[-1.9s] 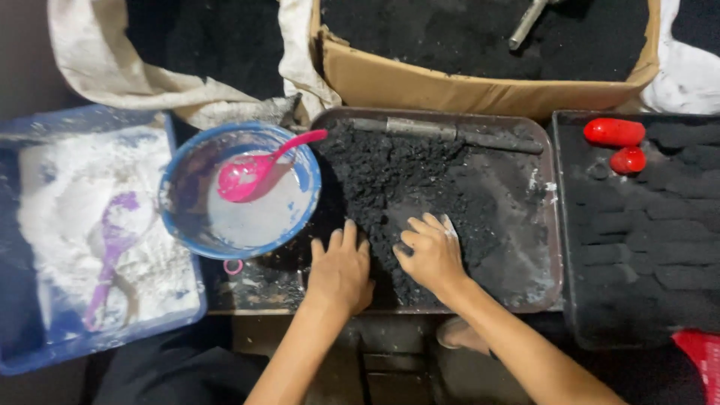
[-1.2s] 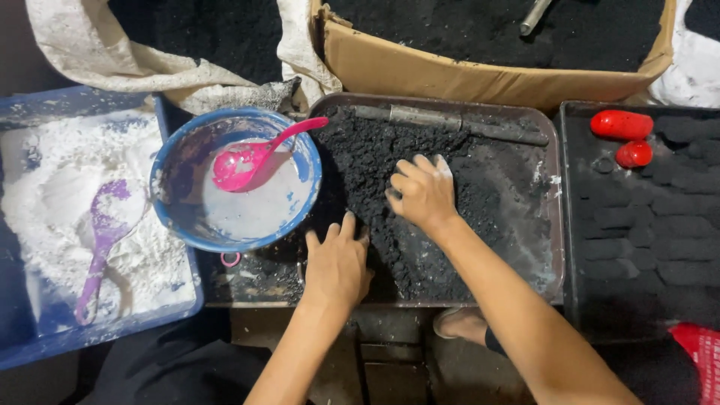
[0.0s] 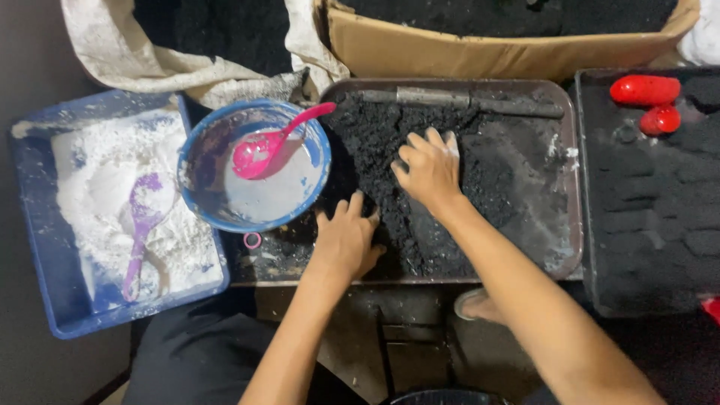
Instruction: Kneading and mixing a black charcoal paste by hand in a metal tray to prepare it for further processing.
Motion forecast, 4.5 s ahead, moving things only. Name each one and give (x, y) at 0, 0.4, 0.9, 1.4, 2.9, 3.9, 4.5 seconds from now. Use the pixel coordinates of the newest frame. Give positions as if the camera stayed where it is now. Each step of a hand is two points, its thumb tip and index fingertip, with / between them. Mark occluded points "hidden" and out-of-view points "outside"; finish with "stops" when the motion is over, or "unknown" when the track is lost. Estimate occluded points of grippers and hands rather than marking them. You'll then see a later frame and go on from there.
right hand: (395, 163)/(407, 164) (446, 205)/(471, 164) (390, 185)/(401, 148) (359, 171)/(368, 130) (397, 174)/(402, 144) (388, 166)/(393, 157) (412, 204)/(418, 195)

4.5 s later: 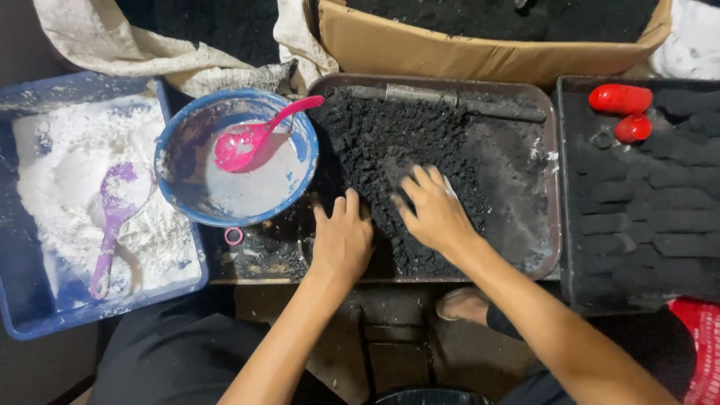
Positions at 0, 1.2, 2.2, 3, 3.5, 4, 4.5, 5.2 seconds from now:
left hand: (370, 250)/(360, 210) (369, 244)/(361, 215) (361, 231)/(360, 207) (355, 233)/(365, 193) (354, 232)/(360, 201) (362, 234)/(363, 203) (371, 237)/(367, 198) (372, 238)/(368, 201)
right hand: (397, 200)/(404, 191) (383, 203)/(394, 213) (361, 151)/(375, 154) (403, 232)/(405, 194) (388, 192)/(424, 137) (412, 198)/(422, 196) (420, 145)/(429, 148) (436, 196)/(445, 195)

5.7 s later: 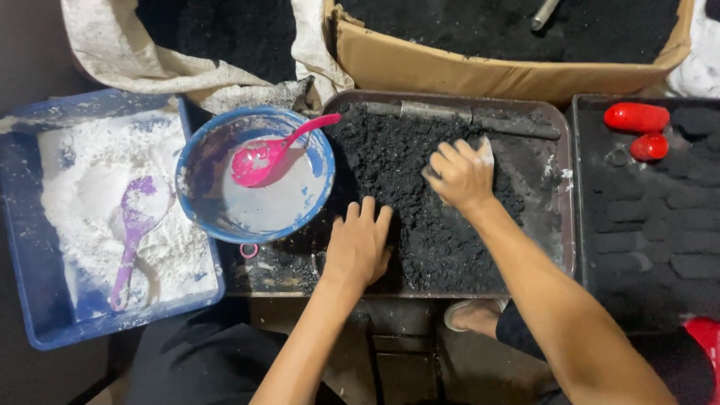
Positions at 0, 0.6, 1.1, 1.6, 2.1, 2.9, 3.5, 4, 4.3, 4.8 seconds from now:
right hand: (426, 166)/(438, 171) (479, 196)/(501, 178) (436, 210)/(446, 222) (439, 171)/(450, 174) (441, 167)/(467, 145) (415, 188)/(429, 194) (434, 205)/(449, 187) (410, 219)/(421, 216) (400, 193)/(407, 193) (422, 163)/(433, 130)

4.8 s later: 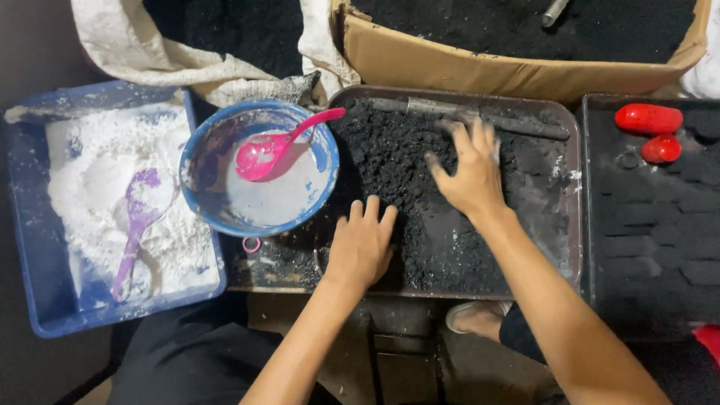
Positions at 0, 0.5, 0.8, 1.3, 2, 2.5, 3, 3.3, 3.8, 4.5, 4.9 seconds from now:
left hand: (389, 252)/(389, 214) (391, 252)/(387, 216) (388, 253)/(385, 217) (386, 250)/(385, 213) (387, 246)/(372, 199) (387, 256)/(369, 202) (386, 256)/(375, 210) (382, 254)/(374, 209) (383, 241)/(377, 207) (378, 243)/(376, 204) (378, 238)/(377, 200)
right hand: (429, 158)/(441, 125) (373, 169)/(381, 148) (410, 202)/(419, 193) (413, 199)/(426, 196) (394, 222)/(403, 211) (389, 197)/(398, 200) (382, 164)/(392, 161) (465, 183)/(488, 144) (429, 215)/(445, 188) (435, 190)/(444, 187) (442, 167)/(450, 164)

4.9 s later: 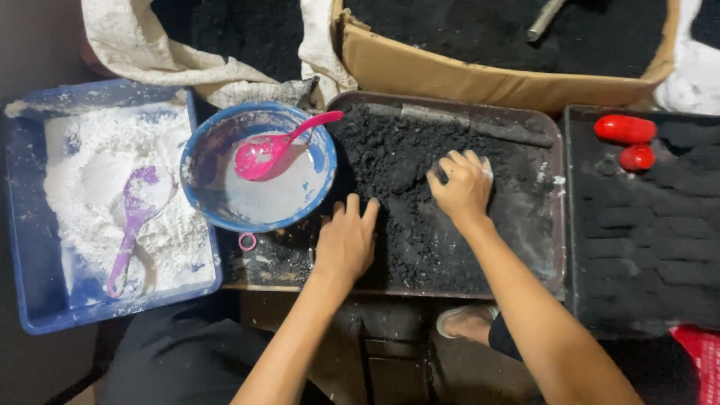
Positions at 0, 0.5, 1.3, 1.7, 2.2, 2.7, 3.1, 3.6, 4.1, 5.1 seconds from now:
black charcoal paste: (419, 191) (427, 195) (424, 197) (422, 199) (414, 192) (411, 191) (432, 204) (417, 194) (414, 192) (421, 193)
left hand: (371, 239)/(371, 203) (376, 243)/(375, 197) (367, 235)/(372, 195) (376, 250)/(384, 231) (383, 266)/(399, 249) (399, 244)/(421, 221) (410, 237)/(405, 192) (418, 232)/(403, 184) (409, 233)/(410, 192) (403, 204)/(390, 171)
right hand: (432, 173)/(440, 171) (411, 227)/(418, 226) (434, 195)/(436, 190) (448, 182)/(460, 164) (423, 216)/(432, 222) (428, 177)/(437, 175) (471, 200)/(485, 153) (421, 199)/(434, 206) (421, 207)/(434, 215) (394, 289)/(417, 230)

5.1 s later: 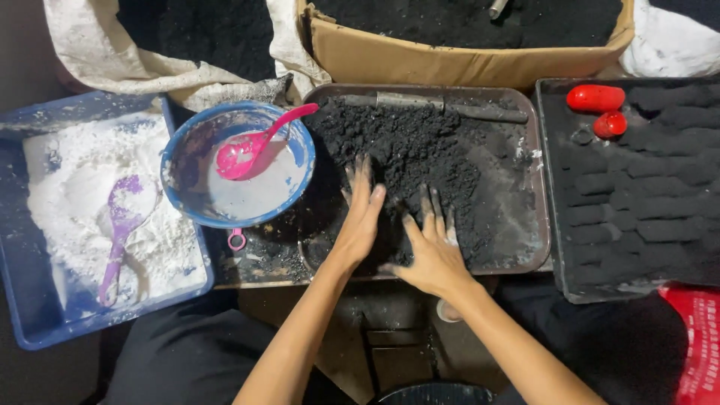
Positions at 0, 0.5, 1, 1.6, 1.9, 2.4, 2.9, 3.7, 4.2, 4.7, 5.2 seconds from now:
black charcoal paste: (399, 174) (393, 171) (385, 168) (396, 170) (396, 171) (399, 170) (401, 170) (404, 169) (405, 169) (406, 173) (417, 179)
left hand: (381, 185)/(367, 156) (376, 198)/(359, 161) (381, 198)/(365, 161) (374, 217)/(372, 165) (382, 234)/(389, 191) (407, 238)/(410, 238) (384, 182)/(366, 211) (398, 179)/(370, 212) (383, 195)/(379, 181) (415, 265)/(371, 195) (415, 236)/(402, 177)
right hand: (383, 272)/(400, 212) (387, 236)/(386, 196) (391, 197)/(392, 167) (409, 228)/(407, 197) (408, 204)/(415, 204) (434, 194)/(423, 204) (432, 192)/(425, 205) (425, 193)/(427, 203) (428, 194)/(430, 200) (419, 216)/(415, 205) (469, 265)/(468, 202)

